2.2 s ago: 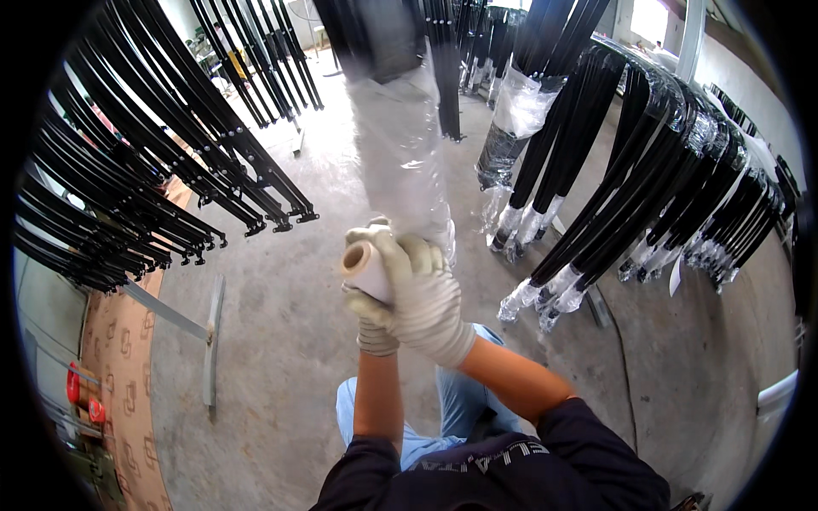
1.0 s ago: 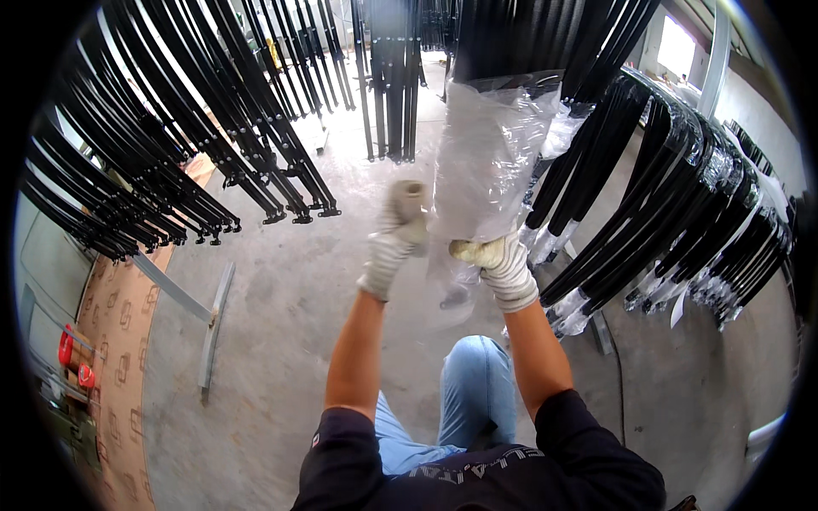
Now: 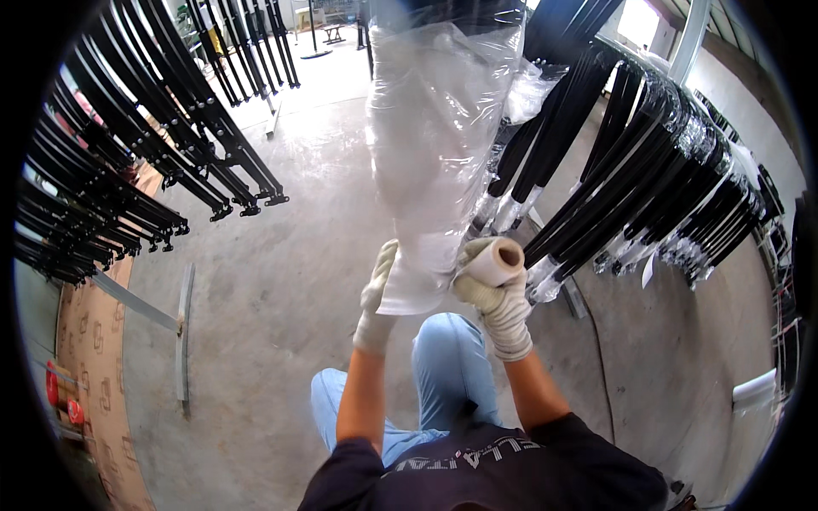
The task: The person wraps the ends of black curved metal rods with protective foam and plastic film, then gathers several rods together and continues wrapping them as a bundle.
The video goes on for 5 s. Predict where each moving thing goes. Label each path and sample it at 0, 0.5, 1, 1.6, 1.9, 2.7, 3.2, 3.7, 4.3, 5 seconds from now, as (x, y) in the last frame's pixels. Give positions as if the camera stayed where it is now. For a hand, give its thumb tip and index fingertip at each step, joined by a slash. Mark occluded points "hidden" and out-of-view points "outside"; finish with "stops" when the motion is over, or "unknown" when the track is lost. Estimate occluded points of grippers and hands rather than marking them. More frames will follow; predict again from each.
roll of clear plastic film: (491, 266) (475, 287) (419, 298) (418, 292) (382, 314) hidden hidden hidden (472, 296) (483, 269)
bundle of black curved rods with wrapped end: (441, 109) (477, 112) (449, 117) (443, 101) (458, 103) (457, 106) (451, 110) (438, 102) (449, 105) (500, 122)
left hand: (424, 279)/(411, 241) (427, 251)/(413, 248) (416, 298)/(408, 267) (434, 304)/(421, 277) (405, 303)/(376, 294) (445, 263)/(423, 235) (431, 268)/(418, 249) (457, 263)/(439, 219) (462, 243)/(440, 208) (470, 325)/(448, 270)
right hand: (459, 277)/(479, 242) (456, 304)/(471, 263) (402, 321)/(432, 282) (412, 237)/(429, 200) (409, 247)/(424, 201) (425, 262)/(436, 207) (458, 217)/(442, 203) (475, 218)/(441, 210) (484, 310)/(468, 270) (480, 293)/(475, 257)

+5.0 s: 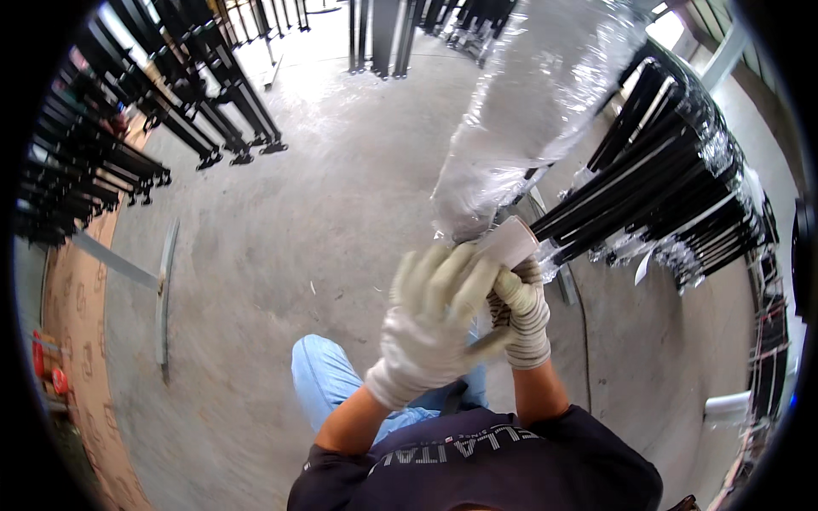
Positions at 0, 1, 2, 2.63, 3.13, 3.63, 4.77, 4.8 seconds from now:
roll of clear plastic film: (504, 247) (399, 199) hidden hidden (487, 211) (529, 292) (671, 141) (684, 140)
bundle of black curved rods with wrapped end: (543, 89) (559, 69) (465, 53) (455, 39) (439, 26) (456, 28) outside outside
left hand: (483, 308)/(471, 245) (407, 203)/(374, 180) (385, 168)/(381, 154) (461, 218)/(432, 158) (452, 218)/(444, 166) (451, 187)/(437, 149) (399, 48)/(378, 26) (386, 48)/(369, 30)
right hand: (500, 274)/(494, 232) (500, 205)/(497, 153) (453, 164)/(419, 155) (428, 156)/(429, 136) (457, 242)/(466, 187) (537, 268)/(525, 224) (702, 129)/(608, 117) (714, 122)/(616, 112)

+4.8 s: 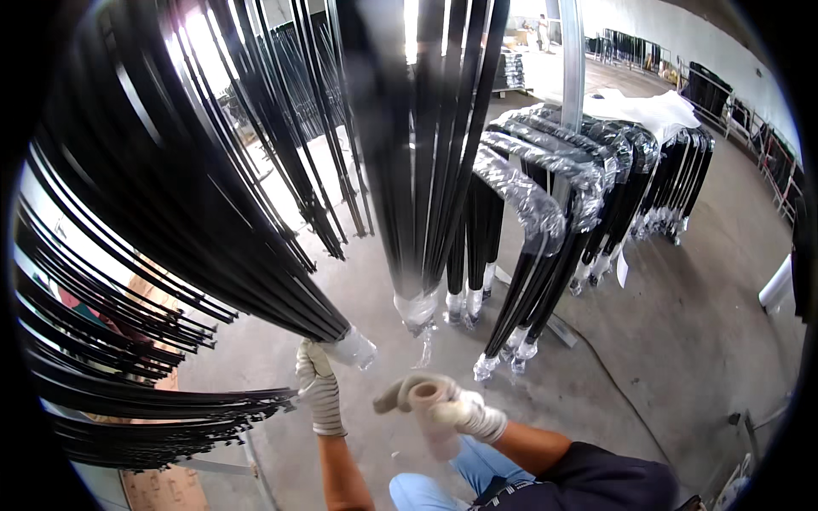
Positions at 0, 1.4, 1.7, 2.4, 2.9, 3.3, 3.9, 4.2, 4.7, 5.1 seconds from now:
roll of clear plastic film: (435, 416) hidden hidden (640, 124) (627, 103) (630, 96) (626, 104) (630, 104) (640, 93) (653, 75)
bundle of black curved rods with wrapped end: (217, 224) (132, 126) (132, 126) hidden hidden hidden hidden hidden hidden hidden
long white foam sheet: hidden (622, 169) (622, 169) (622, 169) (622, 169) (622, 169) (597, 173) (598, 187) (596, 200) (635, 145)

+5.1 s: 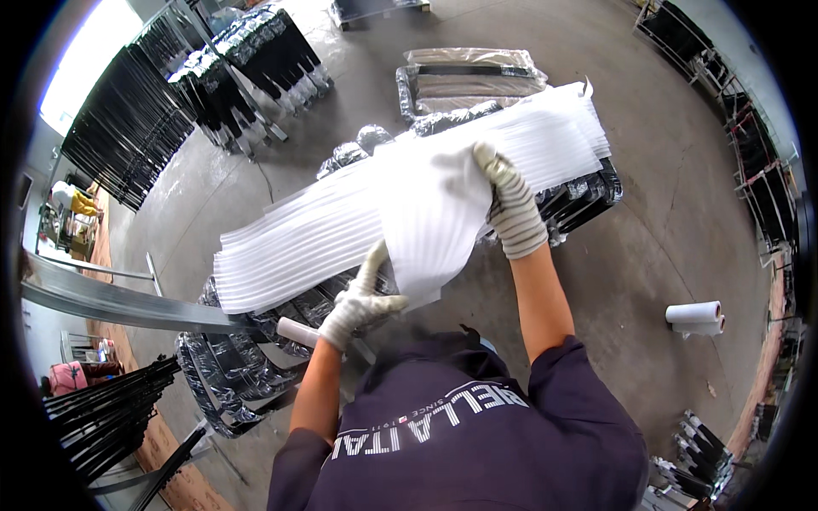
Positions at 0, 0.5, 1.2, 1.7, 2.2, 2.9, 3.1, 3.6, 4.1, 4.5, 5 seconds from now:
long white foam sheet: (432, 217) (537, 154) (391, 226) (395, 228) (398, 237) (370, 255) (326, 228) (327, 222) (316, 208) (316, 212) (322, 201)
left hand: (404, 302)/(387, 248) (412, 281)/(416, 271) (354, 236)/(363, 234) (406, 286)/(384, 254) (377, 336)/(380, 321) (258, 362)/(253, 351) (241, 368)/(214, 339) (341, 246)/(288, 208) (313, 230)/(270, 207) (308, 233)/(293, 229) (291, 237)/(249, 231)
right hand: (488, 150)/(466, 152) (662, 38)/(647, 33) (441, 246)/(413, 255) (410, 265)/(400, 257) (400, 305)/(370, 295) (401, 287)/(383, 271) (405, 260)/(391, 232) (400, 279)/(397, 259) (427, 312)/(421, 296) (421, 322)/(416, 309) (412, 332)/(407, 318)

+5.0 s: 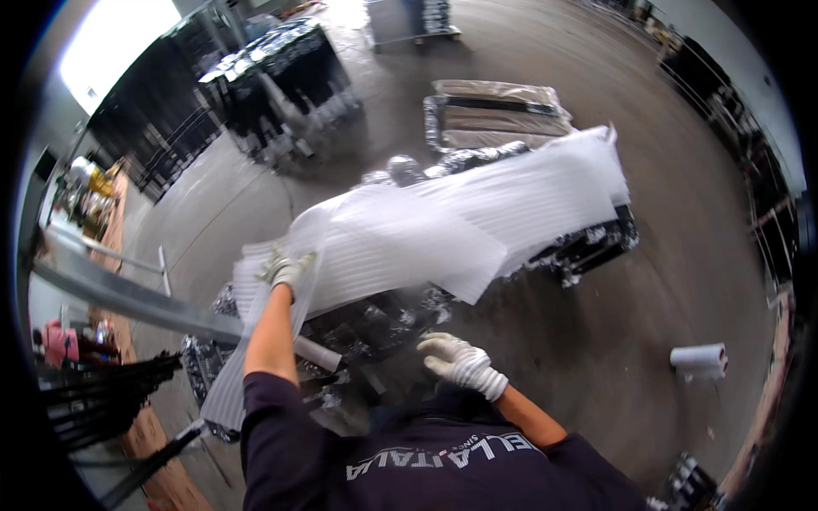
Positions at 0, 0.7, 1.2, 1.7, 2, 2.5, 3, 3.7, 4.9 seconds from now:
roll of clear plastic film: (318, 354) (318, 354) (318, 354) (318, 354) (318, 354) (318, 354) (318, 354) (318, 354) (278, 399)
long white foam sheet: (345, 224) (340, 236) (436, 292) (446, 360) (416, 372) (416, 274) (400, 264) (351, 508) outside
left hand: (314, 257)/(272, 245) (282, 248)/(281, 240) (390, 395)/(400, 380) (363, 415)/(361, 403) (334, 369)/(338, 361) (282, 274)/(285, 268) (329, 283)/(325, 281) outside outside
right hand: (427, 363)/(423, 349) (427, 356)/(422, 345) (399, 405)/(370, 342) (464, 361)/(465, 348) (518, 363)/(507, 340) (549, 259)/(550, 244) (482, 269)/(474, 209) (357, 498)/(350, 491) (303, 387)/(292, 367)

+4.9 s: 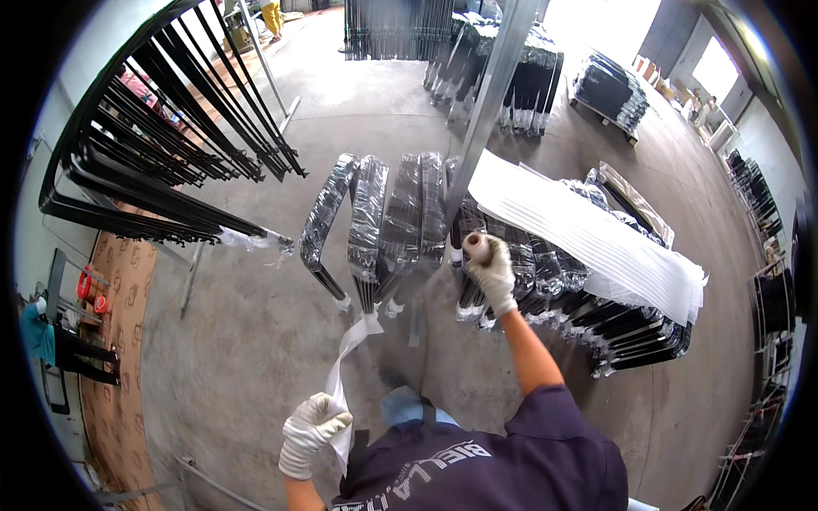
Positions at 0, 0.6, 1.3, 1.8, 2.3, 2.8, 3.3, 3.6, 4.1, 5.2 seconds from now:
roll of clear plastic film: (477, 248) (287, 291) (173, 352) (292, 253) (351, 215) (289, 209) stops
long white foam sheet: (337, 383) (284, 355) (170, 381) (197, 324) (240, 283) (179, 262) (132, 288) (97, 241) (101, 232) (99, 253)
bunch of bare black curved rods: hidden hidden (104, 210) (104, 210) (104, 210) (104, 210) (104, 210) (98, 176) (101, 163) (125, 170)
left hand: (350, 417)/(338, 412) (283, 398)/(277, 389) (165, 405)/(160, 399) (231, 309)/(237, 298) (251, 303)/(267, 288) (176, 309)/(191, 297) (131, 277)/(135, 265) (91, 222)/(90, 216) (101, 201)/(99, 203) (103, 230)/(103, 219)
right hand: (470, 264)/(482, 241) (295, 300)/(293, 278) (185, 360)/(190, 338) (297, 246)/(310, 239) (336, 215)/(357, 203) (176, 303)/(183, 276) (133, 272)/(138, 259) (99, 224)/(106, 189) (92, 194)/(98, 185) (127, 214)/(129, 202)

